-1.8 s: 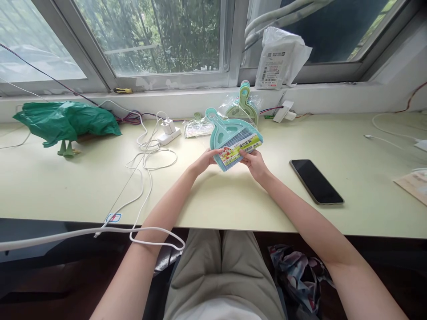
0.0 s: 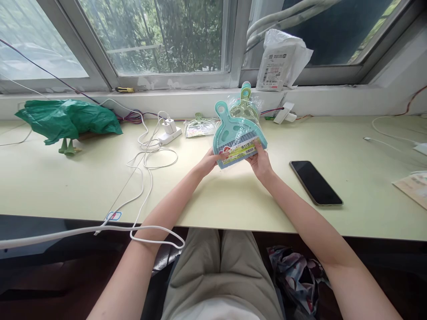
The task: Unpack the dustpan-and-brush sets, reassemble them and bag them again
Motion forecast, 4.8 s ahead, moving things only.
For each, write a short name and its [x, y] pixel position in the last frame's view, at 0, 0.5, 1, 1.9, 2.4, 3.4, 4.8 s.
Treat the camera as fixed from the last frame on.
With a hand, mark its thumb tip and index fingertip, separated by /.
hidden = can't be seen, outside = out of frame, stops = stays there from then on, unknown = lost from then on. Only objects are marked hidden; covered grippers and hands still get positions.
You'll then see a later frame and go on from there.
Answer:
bagged teal dustpan-and-brush set: [238, 140] [234, 138] [238, 135] [238, 135] [236, 136] [237, 136] [224, 139]
left hand: [229, 155]/[229, 147] [229, 152]/[227, 145] [233, 156]/[235, 149] [217, 139]/[230, 140] [207, 135]/[231, 141] [226, 153]/[227, 148] [214, 152]/[218, 148]
right hand: [254, 139]/[250, 142] [241, 149]/[243, 143] [245, 147]/[246, 142] [243, 147]/[245, 142] [243, 149]/[244, 142] [242, 149]/[244, 141] [250, 147]/[244, 147]

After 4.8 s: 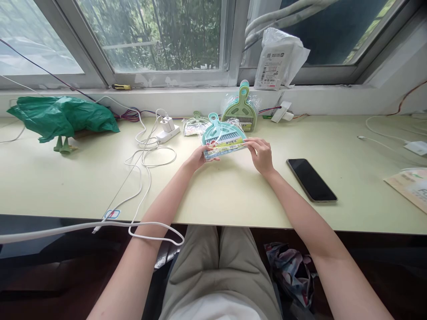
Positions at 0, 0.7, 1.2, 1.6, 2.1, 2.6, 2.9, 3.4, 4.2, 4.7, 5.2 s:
bagged teal dustpan-and-brush set: [222, 137] [231, 139] [230, 142] [234, 141] [235, 136] [236, 134] [237, 134] [238, 134] [239, 133] [235, 134] [233, 135]
left hand: [212, 150]/[217, 147] [220, 154]/[222, 151] [219, 157]/[221, 152] [219, 144]/[212, 137] [220, 149]/[214, 135] [220, 149]/[219, 148] [220, 148]/[218, 146] [218, 148]/[216, 150] [220, 147]/[215, 149] [217, 146]/[211, 141] [214, 151]/[221, 153]
right hand: [248, 145]/[242, 145] [252, 142]/[251, 143] [246, 147]/[250, 137] [248, 148]/[249, 146] [250, 146]/[251, 141] [250, 145]/[252, 141] [250, 146]/[253, 141] [251, 145]/[253, 141] [252, 144]/[255, 140] [250, 144]/[253, 141] [247, 145]/[252, 143]

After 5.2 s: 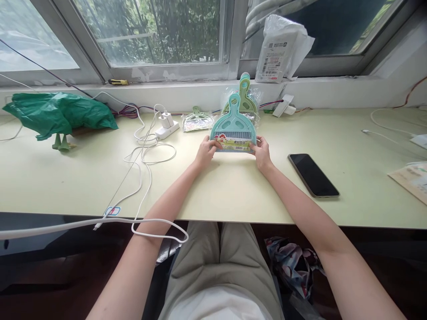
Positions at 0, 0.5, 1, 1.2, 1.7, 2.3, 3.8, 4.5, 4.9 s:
bagged teal dustpan-and-brush set: [234, 130] [230, 130] [229, 131] [229, 132] [231, 132] [233, 131] [237, 110] stops
left hand: [214, 147]/[221, 148] [212, 142]/[219, 142] [209, 144]/[217, 142] [209, 144]/[218, 142] [211, 144]/[219, 142] [212, 147]/[221, 145] [206, 144]/[206, 137] [205, 144]/[203, 134] [188, 141]/[190, 135]
right hand: [248, 141]/[252, 139] [244, 142]/[249, 137] [245, 144]/[242, 139] [245, 144]/[242, 139] [236, 150]/[246, 133] [245, 145]/[246, 139] [251, 120]/[259, 124] [251, 124]/[254, 131] [198, 135]/[197, 123]

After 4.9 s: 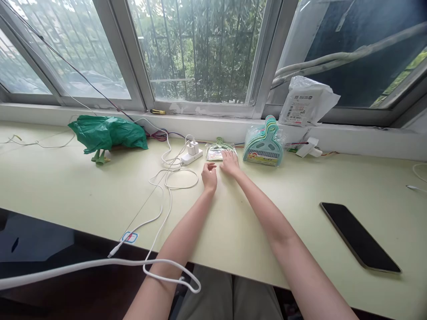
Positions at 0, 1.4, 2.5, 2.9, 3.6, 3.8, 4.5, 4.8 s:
light green dustpan: [220, 152] [248, 188] [248, 169] [253, 173] [260, 180] [260, 180] [271, 174] [270, 174]
green hand brush with grey bristles: [220, 151] [247, 185] [246, 169] [252, 171] [260, 179] [259, 179] [270, 173] [269, 173]
clear plastic bag: [220, 153] [250, 189] [253, 177] [258, 180] [264, 186] [259, 185] [204, 163] [214, 169]
colourful paper label card: [219, 156] [247, 198] [254, 185] [259, 188] [269, 191] [267, 191] [281, 186] [278, 186]
left hand: [213, 170]/[215, 164] [238, 177]/[234, 166] [230, 161]/[230, 157] [233, 166]/[236, 163] [242, 178]/[242, 174] [239, 177]/[238, 173] [181, 165]/[176, 154] [226, 161]/[228, 157]
right hand: [222, 164]/[222, 153] [244, 208]/[236, 209] [265, 195]/[256, 195] [263, 188]/[265, 183] [272, 185]/[275, 179] [271, 185]/[273, 180] [285, 181]/[287, 178] [282, 181]/[284, 179]

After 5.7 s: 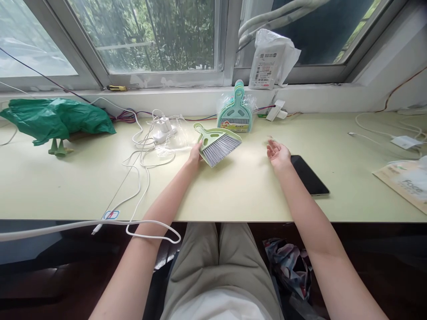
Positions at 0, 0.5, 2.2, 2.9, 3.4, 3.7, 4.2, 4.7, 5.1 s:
light green dustpan: [218, 144] [230, 159] [226, 164] [219, 165] [219, 165] [219, 165] [219, 165] [230, 161] [248, 166]
green hand brush with grey bristles: [217, 144] [230, 158] [284, 141] [256, 161] [258, 160] [258, 160] [255, 166] [249, 162] [246, 166]
colourful paper label card: [278, 144] [297, 142] stops
left hand: [202, 138]/[206, 141] [223, 148]/[226, 152] [215, 151]/[218, 154] [199, 143]/[202, 145] [186, 137]/[190, 139] [190, 139]/[193, 140] [208, 153]/[205, 155] [217, 157]/[211, 165] [235, 168]/[231, 174]
right hand: [276, 143]/[272, 142] [243, 149]/[239, 150] [270, 133]/[262, 143] [261, 148]/[260, 150] [289, 138]/[282, 139] [274, 141]/[271, 144] [248, 158]/[252, 158] [246, 153]/[249, 153] [237, 161]/[239, 159]

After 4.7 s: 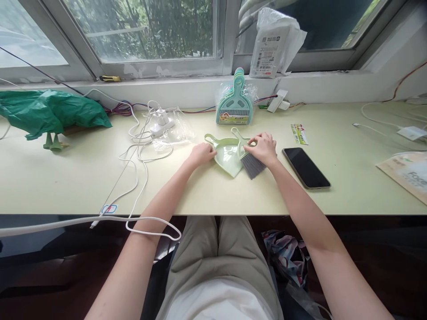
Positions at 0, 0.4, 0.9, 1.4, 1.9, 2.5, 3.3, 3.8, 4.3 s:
light green dustpan: [229, 155] [247, 159] [246, 159] [247, 160] [247, 159] [238, 166] [235, 147] [232, 147] [228, 144]
green hand brush with grey bristles: [249, 156] [246, 159] [245, 159] [246, 160] [246, 159] [238, 165] [235, 146] [232, 146] [227, 143]
left hand: [216, 151]/[210, 159] [234, 162]/[229, 167] [220, 154]/[227, 153] [222, 155]/[227, 154] [222, 155]/[227, 155] [218, 146]/[224, 145] [224, 141]/[227, 145] [223, 145]/[224, 144] [218, 142]/[218, 143]
right hand: [245, 146]/[248, 145] [237, 154]/[238, 152] [234, 155]/[235, 154] [235, 156]/[237, 155] [235, 156]/[237, 155] [236, 146]/[237, 145] [246, 137]/[244, 142] [278, 141]/[286, 139] [281, 141]/[288, 140]

